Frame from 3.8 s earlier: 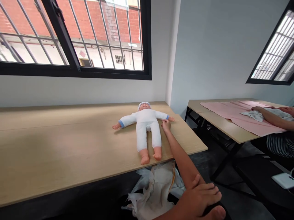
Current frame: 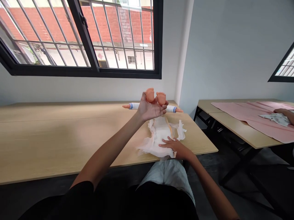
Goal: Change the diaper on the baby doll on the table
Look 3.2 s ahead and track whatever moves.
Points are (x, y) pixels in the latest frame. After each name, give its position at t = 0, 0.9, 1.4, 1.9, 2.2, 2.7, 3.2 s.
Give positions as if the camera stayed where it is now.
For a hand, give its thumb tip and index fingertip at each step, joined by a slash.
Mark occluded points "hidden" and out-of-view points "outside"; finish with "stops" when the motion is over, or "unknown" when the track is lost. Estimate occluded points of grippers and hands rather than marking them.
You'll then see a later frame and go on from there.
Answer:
baby doll in white suit: (155, 105) (155, 106) (155, 118) stops
white disposable diaper: (161, 137) (158, 131) (156, 132) (155, 132) (155, 132) (155, 135) (157, 138)
left hand: (151, 89)/(161, 95) (153, 93)/(161, 101) (154, 139)/(163, 144) (151, 136)/(159, 141) (150, 139)/(161, 139) (141, 150)/(141, 154) (151, 139)/(147, 126)
right hand: (170, 155)/(159, 146) (157, 144)/(153, 133) unknown

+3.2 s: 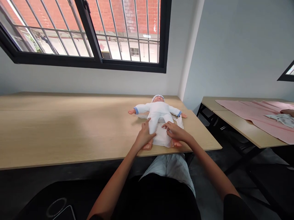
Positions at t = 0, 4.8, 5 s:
white disposable diaper: (161, 133) (161, 118) (164, 121)
left hand: (156, 134)/(152, 120) (146, 111)/(145, 110) (168, 114)/(170, 112)
right hand: (168, 131)/(162, 130) (171, 115)/(174, 114) (173, 120)/(174, 119)

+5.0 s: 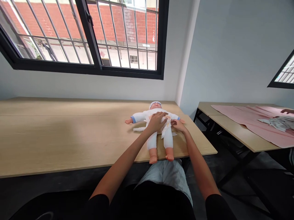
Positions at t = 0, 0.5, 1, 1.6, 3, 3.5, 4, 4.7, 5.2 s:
white disposable diaper: (160, 126) (159, 125) (157, 124) (153, 122) (157, 123) stops
left hand: (165, 119)/(167, 117) (172, 126)/(169, 128) (169, 125)/(169, 126) (169, 123)/(170, 120) (188, 142)/(189, 142) unknown
right hand: (170, 125)/(171, 123) (172, 126)/(173, 128) (172, 132)/(171, 127) (170, 116)/(169, 113) (182, 110)/(178, 112) (181, 114)/(179, 116) stops

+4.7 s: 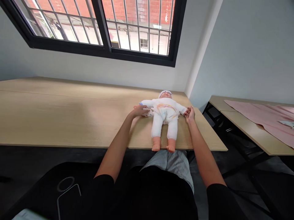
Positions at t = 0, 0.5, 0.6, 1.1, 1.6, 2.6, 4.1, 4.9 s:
left hand: (151, 112)/(148, 112) (155, 111)/(150, 109) (155, 113)/(150, 110) (154, 113)/(149, 112) (154, 117)/(156, 115) (152, 106)/(154, 108) (162, 109)/(163, 105) (161, 108)/(164, 107)
right hand: (190, 106)/(188, 108) (189, 107)/(187, 108) (189, 106)/(187, 108) (188, 106)/(187, 108) (187, 106)/(186, 108) (152, 113)/(153, 105) (167, 107)/(168, 105) (168, 105)/(172, 102)

